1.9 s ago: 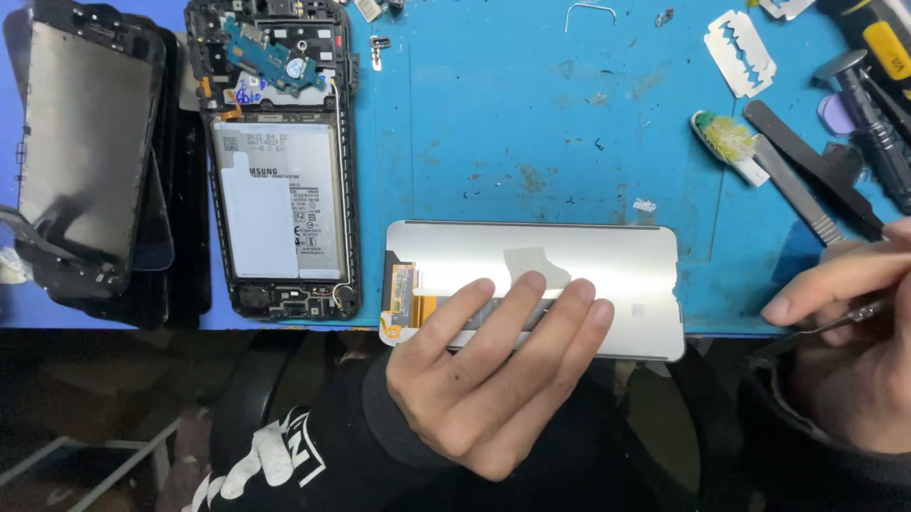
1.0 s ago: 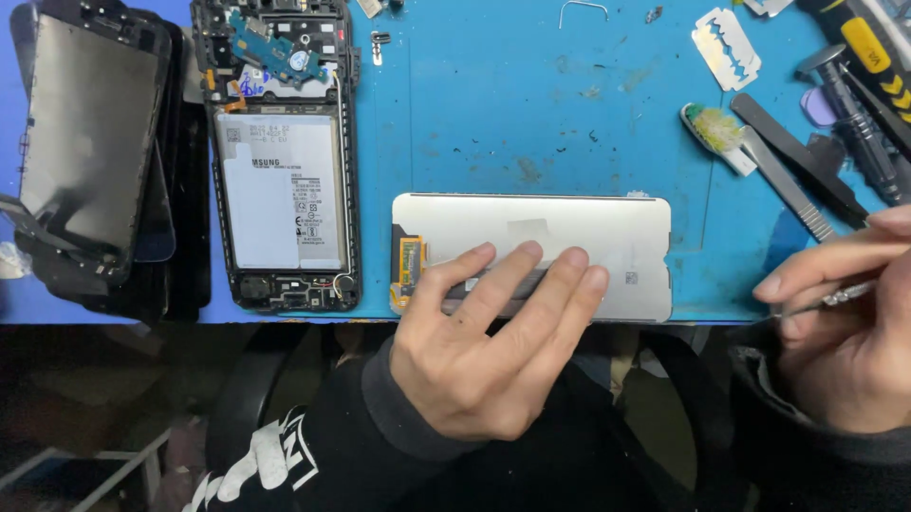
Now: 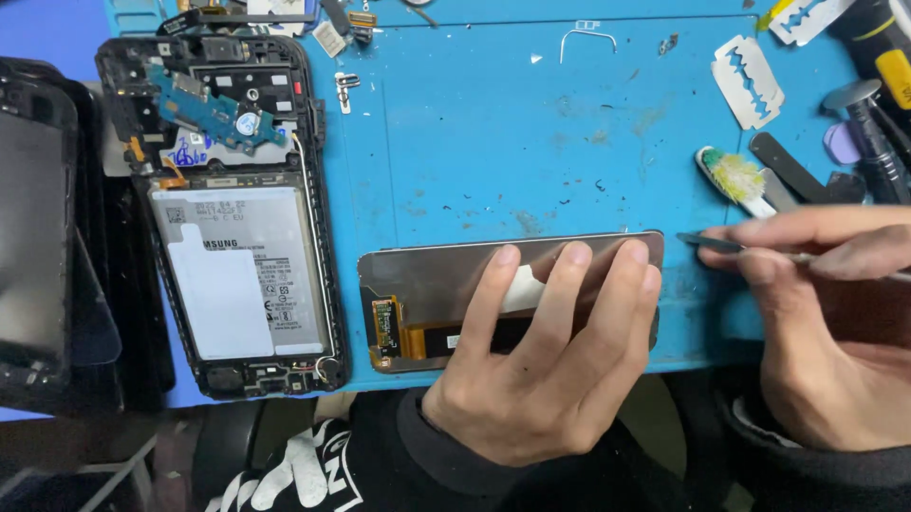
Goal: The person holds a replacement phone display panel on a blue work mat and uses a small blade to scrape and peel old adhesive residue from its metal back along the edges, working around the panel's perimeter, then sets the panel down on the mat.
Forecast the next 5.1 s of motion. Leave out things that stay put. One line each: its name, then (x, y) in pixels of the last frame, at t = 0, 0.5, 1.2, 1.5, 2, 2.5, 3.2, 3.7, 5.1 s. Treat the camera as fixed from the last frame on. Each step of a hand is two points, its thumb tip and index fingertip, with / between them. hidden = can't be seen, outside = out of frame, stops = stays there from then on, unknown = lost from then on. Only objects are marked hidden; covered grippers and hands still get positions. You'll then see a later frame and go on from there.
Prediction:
thin metal scraper blade tool: (809, 260) (832, 255) (831, 248) (835, 259) (834, 260) (832, 260) (841, 271) (834, 269) (858, 273)
left hand: (629, 319)/(639, 275) (629, 311)/(643, 265) (630, 305)/(639, 270) (634, 306)/(641, 273) (646, 312)/(644, 279) stops
right hand: (770, 241)/(800, 254) (753, 222)/(798, 231) (744, 218)/(792, 229) (743, 223)/(813, 231) (740, 229)/(810, 238) (741, 227)/(799, 238) (747, 233)/(787, 237) (741, 234)/(788, 243) (754, 231)/(773, 244)

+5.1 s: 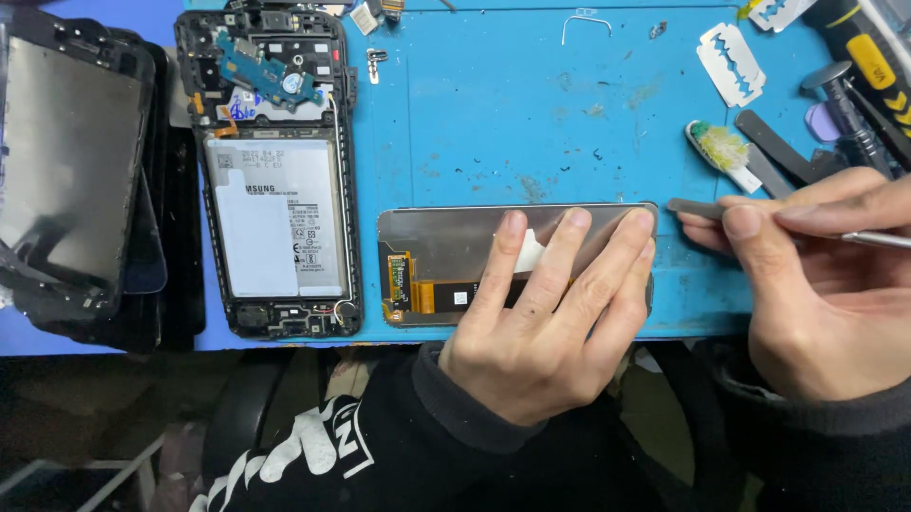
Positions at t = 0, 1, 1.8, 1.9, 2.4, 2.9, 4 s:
thin metal scraper blade tool: (831, 235) (821, 214) (820, 226) (820, 225) (781, 218) (818, 230) (812, 233)
right hand: (738, 201)/(756, 212) (725, 193)/(754, 201) (732, 197)/(758, 206) (728, 196)/(749, 210) (702, 198)/(765, 202) (727, 200)/(784, 200) (725, 208)/(764, 224)

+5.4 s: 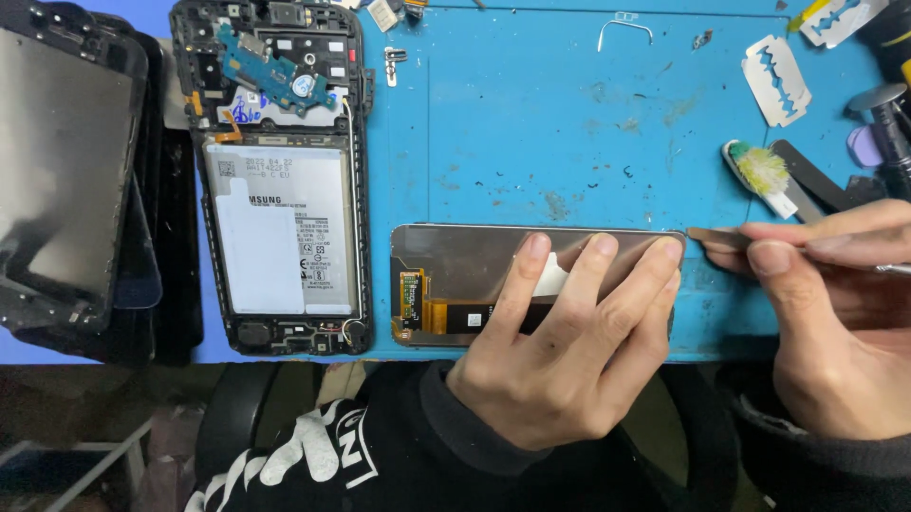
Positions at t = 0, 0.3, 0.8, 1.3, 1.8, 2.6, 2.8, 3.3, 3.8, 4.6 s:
right hand: (766, 233)/(764, 240) (768, 232)/(769, 234) (758, 226)/(789, 230) (753, 230)/(769, 238) (763, 233)/(786, 242) (755, 234)/(790, 239) (754, 233)/(774, 243) (744, 229)/(758, 238) (760, 235)/(797, 242) (747, 233)/(790, 242)

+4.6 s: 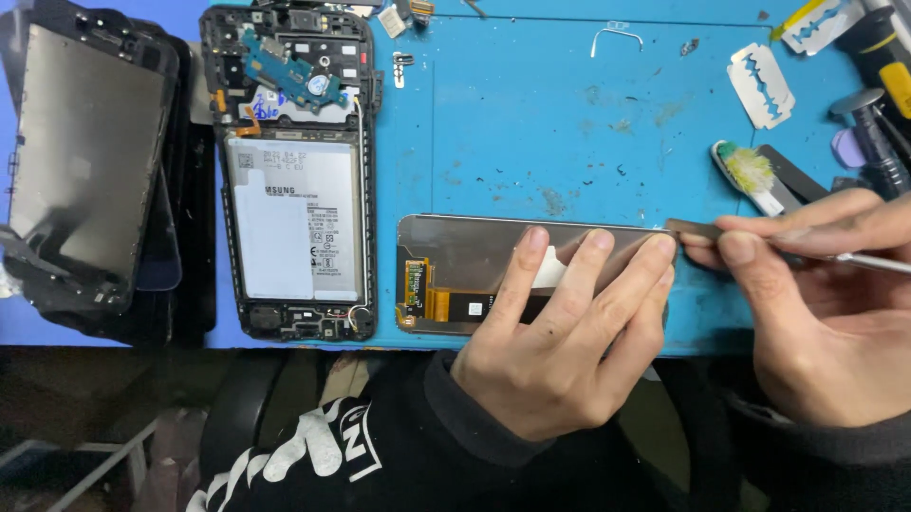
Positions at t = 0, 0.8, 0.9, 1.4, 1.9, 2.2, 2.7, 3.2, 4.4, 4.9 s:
thin metal scraper blade tool: (831, 255) (843, 251) (831, 250) (828, 246) (829, 249) (841, 248) (828, 248) (854, 248) (843, 265) (879, 248)
left hand: (644, 302)/(653, 269) (647, 295)/(656, 266) (644, 296)/(654, 266) (652, 299)/(658, 265) (653, 303)/(657, 267) (650, 300)/(656, 267) (652, 301)/(657, 266) (649, 296)/(655, 268) (645, 296)/(647, 269) (637, 333)/(656, 285)
right hand: (738, 228)/(778, 236) (749, 221)/(766, 230) (743, 224)/(752, 231) (740, 224)/(747, 235) (745, 219)/(763, 233) (745, 222)/(757, 233) (745, 221)/(772, 232) (758, 224)/(794, 231) (753, 232)/(789, 240) (815, 231)/(845, 232)

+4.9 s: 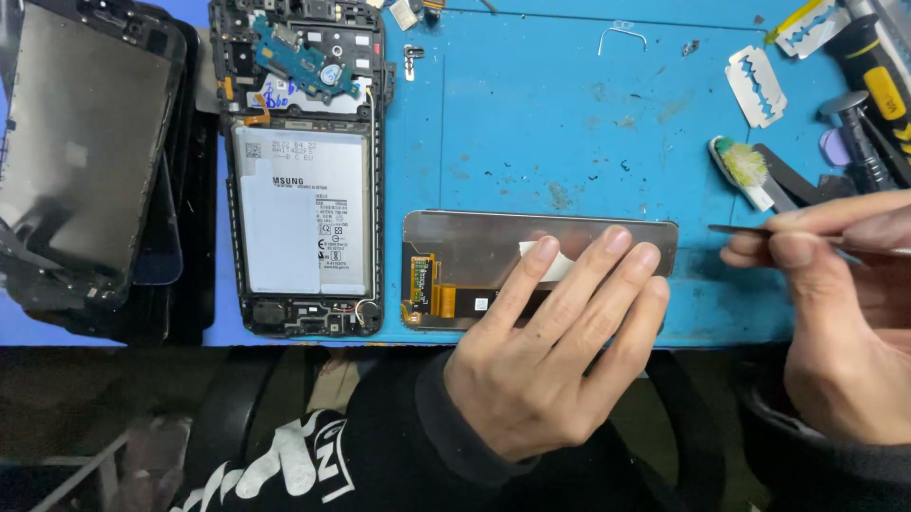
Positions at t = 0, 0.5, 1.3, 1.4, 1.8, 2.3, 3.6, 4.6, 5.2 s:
thin metal scraper blade tool: (860, 246) (805, 224) (778, 223) (773, 223) (795, 230) (797, 250) (801, 202) (778, 207) (758, 211)
left hand: (638, 328)/(656, 280) (614, 309)/(617, 279) (610, 302)/(605, 291) (608, 307)/(607, 289) (608, 307)/(609, 289) (609, 306)/(609, 289) (611, 306)/(617, 283) (611, 308)/(607, 290) (618, 307)/(613, 284)
right hand: (801, 230)/(828, 231) (721, 210)/(751, 226) (695, 210)/(725, 225) (689, 211)/(718, 230) (717, 208)/(750, 225) (715, 222)/(733, 236) (727, 205)/(773, 196) (686, 200)/(713, 204) (669, 202)/(692, 210)

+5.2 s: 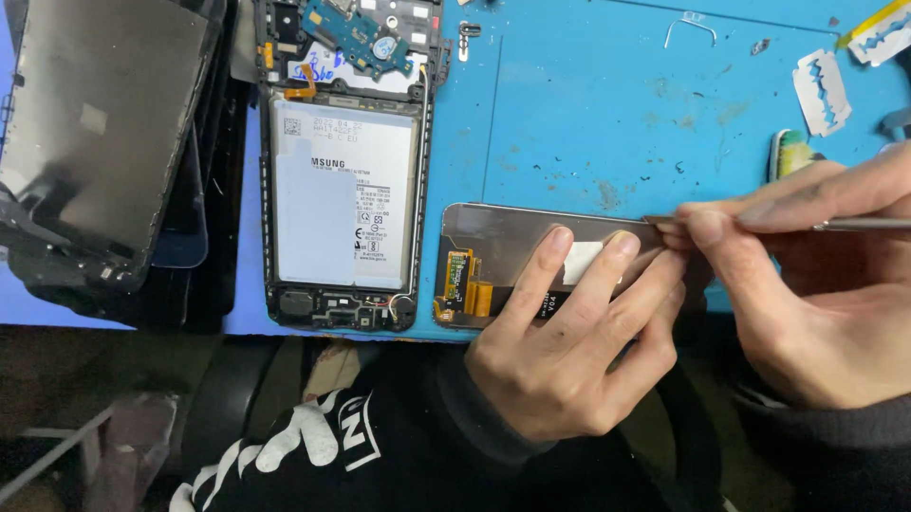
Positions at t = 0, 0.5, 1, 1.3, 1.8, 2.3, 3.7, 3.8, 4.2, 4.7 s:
thin metal scraper blade tool: (817, 223) (852, 233) (842, 232) (857, 236) (821, 231) (826, 224) (871, 206) (771, 201) (722, 204) (780, 183)
left hand: (660, 314)/(655, 289) (660, 314)/(654, 293) (654, 317)/(657, 292) (655, 316)/(655, 293) (656, 316)/(659, 288) (656, 316)/(660, 290) (652, 322)/(666, 289) (648, 332)/(668, 290) (650, 336)/(661, 293) (648, 325)/(656, 290)
right hand: (719, 208)/(745, 218) (725, 209)/(735, 221) (727, 216)/(771, 223) (733, 221)/(758, 239) (724, 214)/(760, 227) (731, 215)/(791, 221) (856, 229)/(821, 214) (755, 221)/(746, 185) (709, 215)/(716, 207) (772, 216)/(781, 233)

